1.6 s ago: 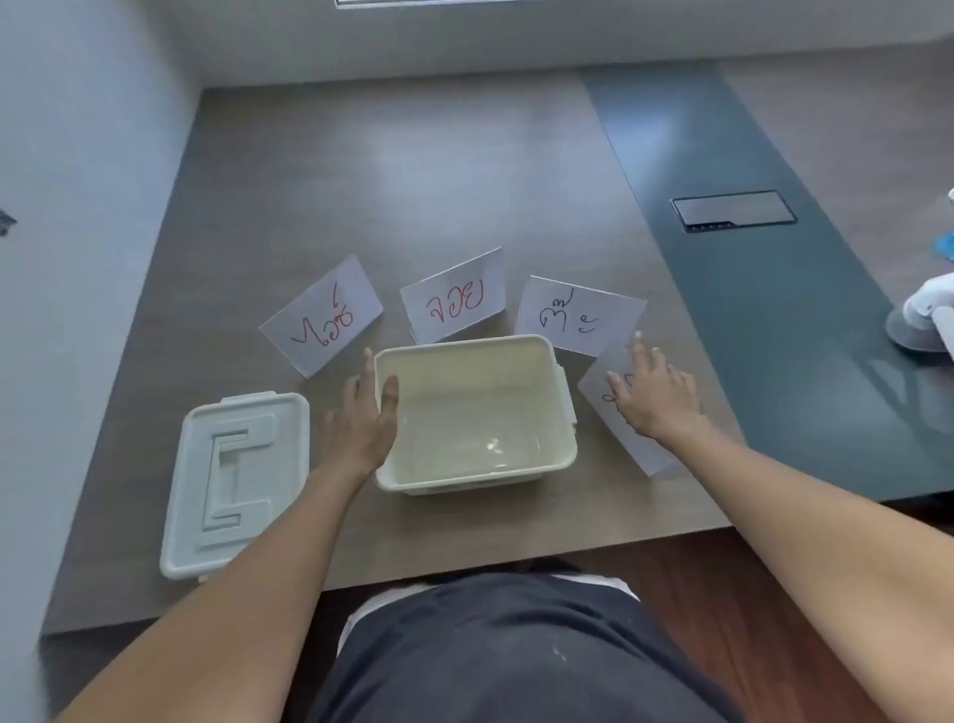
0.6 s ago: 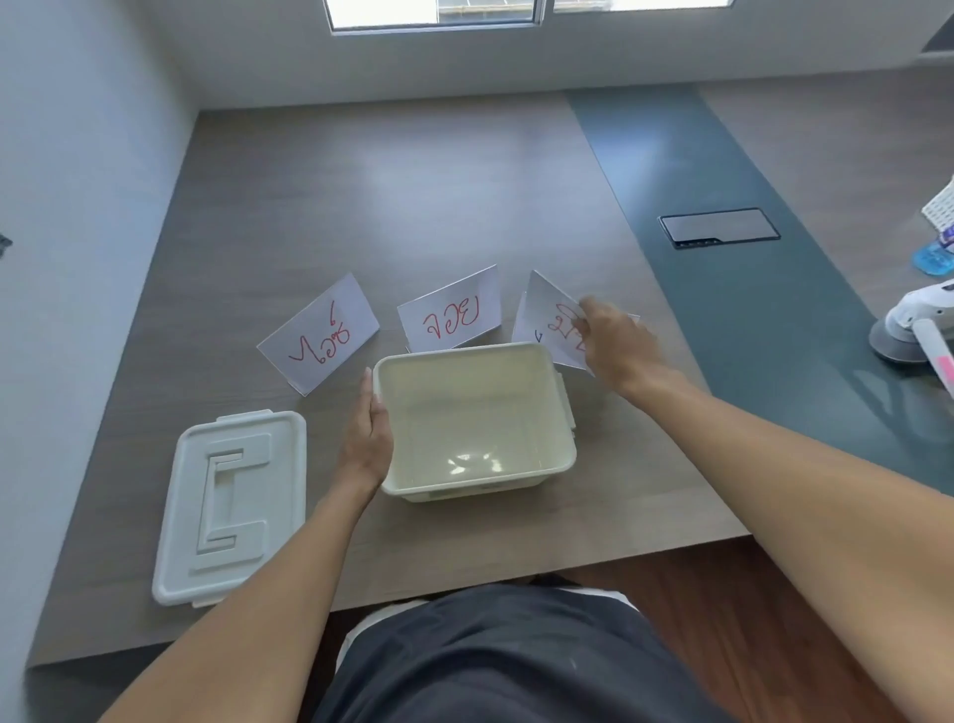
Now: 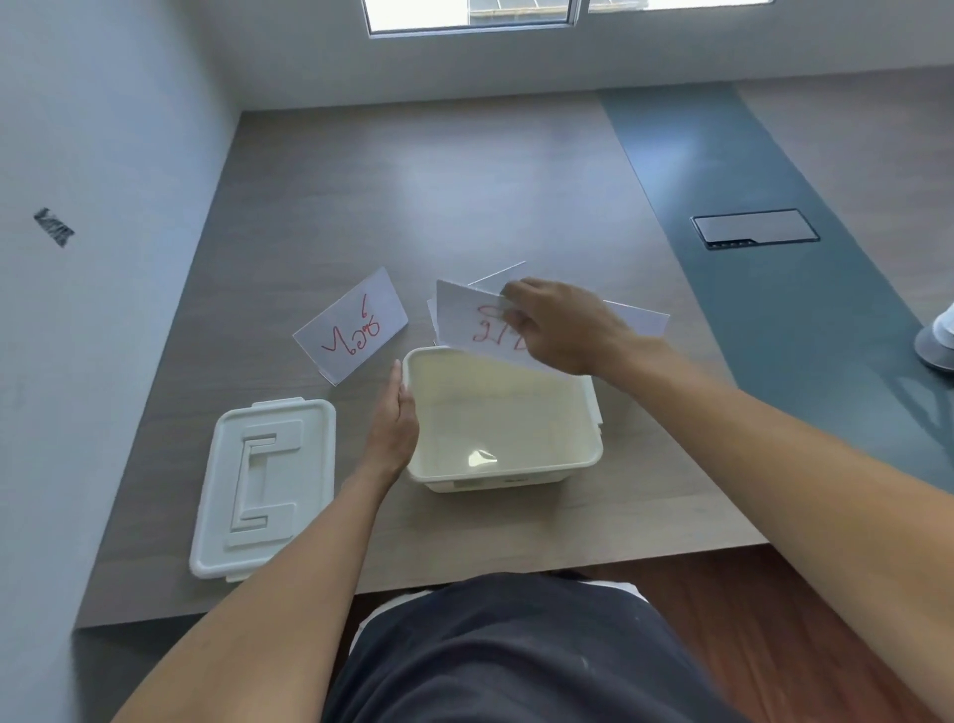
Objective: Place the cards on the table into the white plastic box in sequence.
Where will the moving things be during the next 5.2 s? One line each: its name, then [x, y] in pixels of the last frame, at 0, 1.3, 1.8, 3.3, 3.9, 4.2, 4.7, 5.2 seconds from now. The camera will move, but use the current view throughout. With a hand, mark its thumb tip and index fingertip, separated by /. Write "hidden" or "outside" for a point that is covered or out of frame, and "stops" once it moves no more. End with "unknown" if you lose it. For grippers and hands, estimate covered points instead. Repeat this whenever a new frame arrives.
white card with red Thai writing: [504, 328] [503, 469] [503, 469] hidden hidden hidden hidden hidden
white card with dark Thai writing: [614, 325] [614, 325] [594, 314] [500, 462] [500, 462] [500, 462] [500, 462] hidden
white card with red จอย writing: [480, 289] [480, 289] [480, 289] [480, 289] [477, 303] [479, 282] [494, 317] [497, 451]
right hand: [515, 312]/[516, 319] [621, 315]/[641, 285] [639, 318]/[627, 313] [493, 336]/[486, 314] [498, 301]/[473, 282] [501, 278]/[469, 266] [507, 322]/[481, 306] [499, 447]/[495, 448]

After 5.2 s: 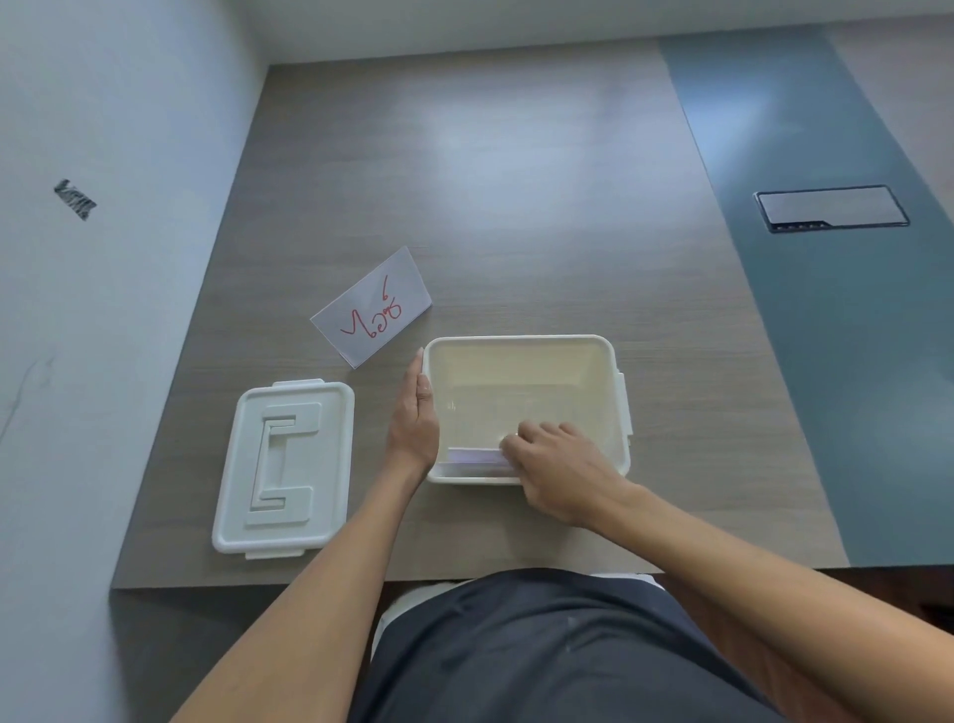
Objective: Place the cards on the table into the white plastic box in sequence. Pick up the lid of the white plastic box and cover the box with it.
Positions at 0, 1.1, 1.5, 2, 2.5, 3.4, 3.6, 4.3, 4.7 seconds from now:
white card with red ไอซ์ writing: [373, 309] [373, 309] [372, 311] [464, 262] [528, 340] [522, 455] stops
white plastic lid with handle: [285, 467] [285, 467] [285, 467] [285, 467] [285, 467] [285, 467] [285, 467] [285, 467] [300, 454]
left hand: [421, 375]/[420, 349] [420, 377]/[419, 351] [420, 375]/[418, 352] [420, 377]/[422, 354] [418, 376]/[419, 352] [421, 378]/[415, 352] [398, 400]/[375, 366] [282, 521]/[228, 527] [231, 541]/[236, 543]
right hand: [516, 457]/[513, 455] [393, 277]/[384, 239] [398, 277]/[387, 277] [512, 253]/[481, 239] [586, 340]/[562, 319] [486, 391]/[478, 348] [442, 380]/[429, 338] [307, 409]/[310, 376] [305, 383]/[341, 387]

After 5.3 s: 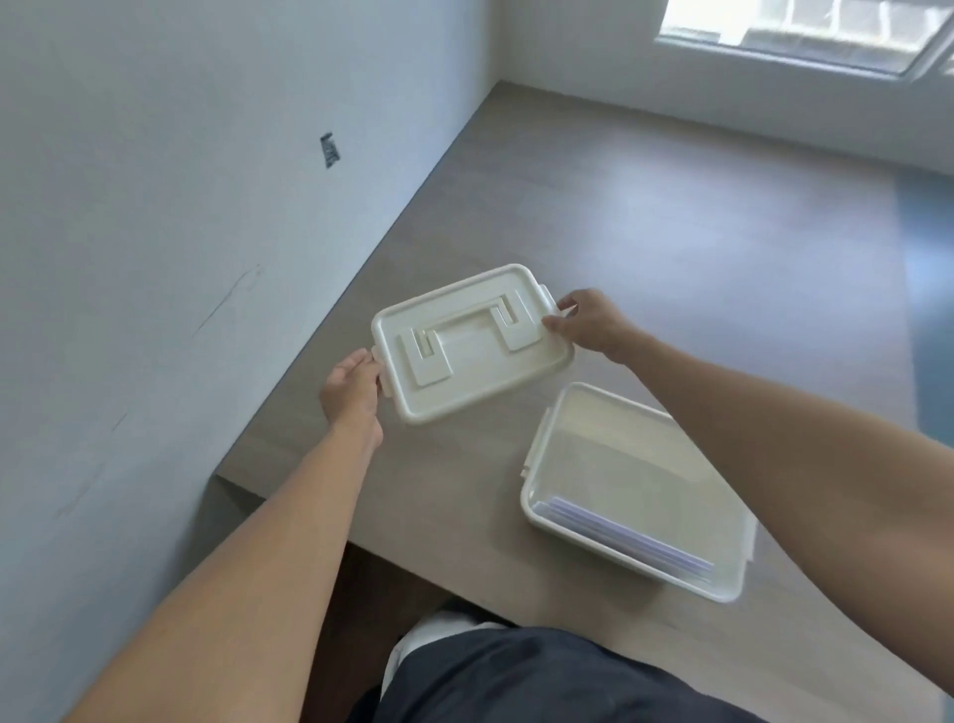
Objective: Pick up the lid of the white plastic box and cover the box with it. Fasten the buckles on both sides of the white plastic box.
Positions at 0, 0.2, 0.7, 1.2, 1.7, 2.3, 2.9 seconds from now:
white plastic lid with handle: [473, 341] [557, 336] [649, 432] [640, 477] [636, 482] stops
left hand: [383, 370]/[369, 356] [457, 332]/[438, 317] [555, 387]/[543, 360] [539, 435]/[534, 402] [560, 439]/[544, 432] [564, 441]/[559, 437] [553, 426]/[529, 448]
right hand: [547, 319]/[554, 317] [645, 333]/[650, 338] [757, 452]/[768, 476] [751, 509]/[766, 525] [742, 513]/[729, 519] [730, 529]/[712, 526] [730, 498]/[744, 548]

